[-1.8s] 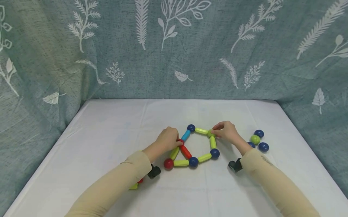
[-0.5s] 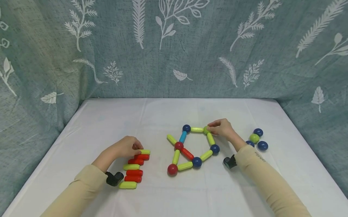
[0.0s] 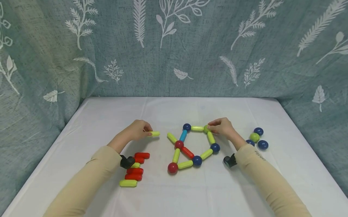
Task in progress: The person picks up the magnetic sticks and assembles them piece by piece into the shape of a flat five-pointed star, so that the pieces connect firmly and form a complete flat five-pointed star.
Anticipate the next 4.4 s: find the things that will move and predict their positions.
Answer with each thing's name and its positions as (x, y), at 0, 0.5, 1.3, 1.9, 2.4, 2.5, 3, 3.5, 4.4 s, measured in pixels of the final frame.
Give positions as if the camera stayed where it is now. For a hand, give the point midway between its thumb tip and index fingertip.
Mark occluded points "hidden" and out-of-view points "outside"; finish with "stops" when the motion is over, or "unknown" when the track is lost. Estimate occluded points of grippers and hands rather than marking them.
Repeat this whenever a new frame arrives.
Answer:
lime green magnetic stick: (154, 134) (173, 128) (178, 129) (177, 129) (177, 129) (177, 129) (190, 125) (200, 128) (200, 129)
left hand: (146, 133) (166, 127) (170, 127) (168, 141) (168, 166) (167, 165) (156, 150) (157, 138) (156, 139)
right hand: (201, 125) (201, 125) (201, 125) (201, 125) (200, 126) (201, 126) (208, 139) (210, 152) (237, 128)

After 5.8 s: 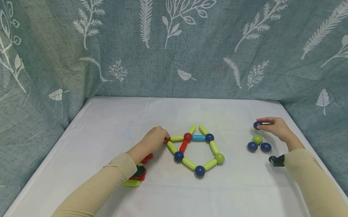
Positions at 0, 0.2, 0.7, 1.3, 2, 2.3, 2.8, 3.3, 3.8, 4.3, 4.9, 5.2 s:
lime green magnetic stick: (203, 130) (203, 130) (203, 130) (203, 130) (203, 130) (203, 130) (203, 130) (198, 128) (184, 127) (178, 130) stops
dark blue magnetic ball: (258, 125) (246, 120) (210, 117) (197, 122) (197, 122) (197, 122) (197, 122) (191, 122) (173, 126) (167, 131) stops
left hand: (160, 138) (160, 138) (160, 138) (161, 138) (160, 138) (160, 138) (160, 139) (158, 144) (162, 162) (169, 169) (138, 149) (137, 153)
right hand: (247, 123) (236, 118) (202, 116) (190, 121) (195, 121) (205, 130) (211, 152) (211, 149) (207, 132) (203, 127) stops

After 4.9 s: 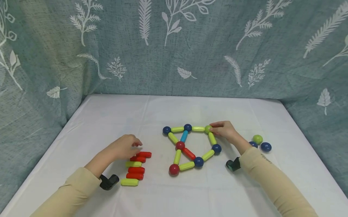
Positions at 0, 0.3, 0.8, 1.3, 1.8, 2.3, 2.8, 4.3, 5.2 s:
lime green magnetic stick: (177, 130) (177, 130) (177, 130) (177, 130) (177, 130) hidden hidden (179, 129) (173, 141)
dark blue magnetic ball: (167, 131) (167, 131) (167, 131) (167, 131) (167, 131) (167, 131) (167, 131) (169, 130) (165, 149)
red magnetic stick: (144, 155) (146, 155) (148, 147) (171, 120) (195, 118) (196, 120) (196, 121) (196, 121) (180, 125)
left hand: (136, 148) (136, 152) (138, 145) (161, 120) (184, 119) (187, 122) (187, 122) (163, 127) (159, 147)
right hand: (203, 127) (204, 127) (204, 128) (205, 127) (205, 127) (205, 127) (205, 127) (209, 143) (208, 132)

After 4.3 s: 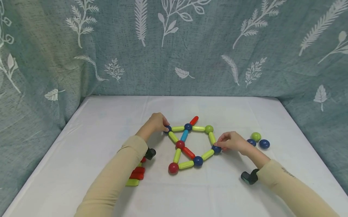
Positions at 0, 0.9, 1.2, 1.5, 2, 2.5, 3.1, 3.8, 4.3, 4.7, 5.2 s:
lime green magnetic stick: (178, 129) (172, 141) (172, 147) (175, 152) stops
dark blue magnetic ball: (168, 130) (164, 149) (168, 158) (172, 164) (174, 167) stops
red magnetic stick: (194, 121) (178, 124) (173, 129) (171, 134) stops
red magnetic stick: (143, 160) (143, 160) (143, 160) (143, 160) (143, 160) (137, 159) (140, 151) (175, 125) (176, 126) stops
left hand: (162, 127) (158, 147) (161, 156) (165, 163) (165, 166) (130, 159) (132, 150) (166, 124) stops
right hand: (208, 142) (207, 131) (203, 127) (201, 125) stops

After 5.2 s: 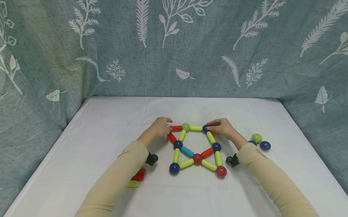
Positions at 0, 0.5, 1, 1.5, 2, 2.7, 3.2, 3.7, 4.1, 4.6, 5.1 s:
lime green magnetic stick: (176, 156) (176, 156) (176, 153) (173, 144) (176, 135) stops
dark blue magnetic ball: (175, 169) (175, 169) (174, 167) (166, 153) (167, 138) stops
red magnetic stick: (172, 137) (172, 137) (172, 135) (179, 128) (190, 124) (194, 125) stops
red magnetic stick: (176, 128) (176, 128) (176, 128) (187, 123) (200, 123) (205, 126) stops
dark blue magnetic ball: (265, 146) (265, 146) (265, 146) (265, 146) (265, 146) (265, 146) (265, 146) (265, 146) (265, 146) (264, 128) (212, 115)
left hand: (167, 126) (170, 157) (169, 166) (161, 152) (162, 138) stops
right hand: (201, 126) (199, 125) (200, 127) (207, 134) (211, 145) (212, 151) (245, 136) (256, 136) (254, 142) (252, 125) (204, 114)

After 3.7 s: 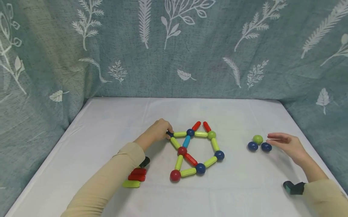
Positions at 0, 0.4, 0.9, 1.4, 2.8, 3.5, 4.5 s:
dark blue magnetic ball: (266, 147) (266, 147) (265, 129) (213, 116) (200, 120) (200, 120) (197, 119)
right hand: (257, 137) (255, 143) (253, 126) (205, 115) (192, 120) (202, 120) (211, 149)

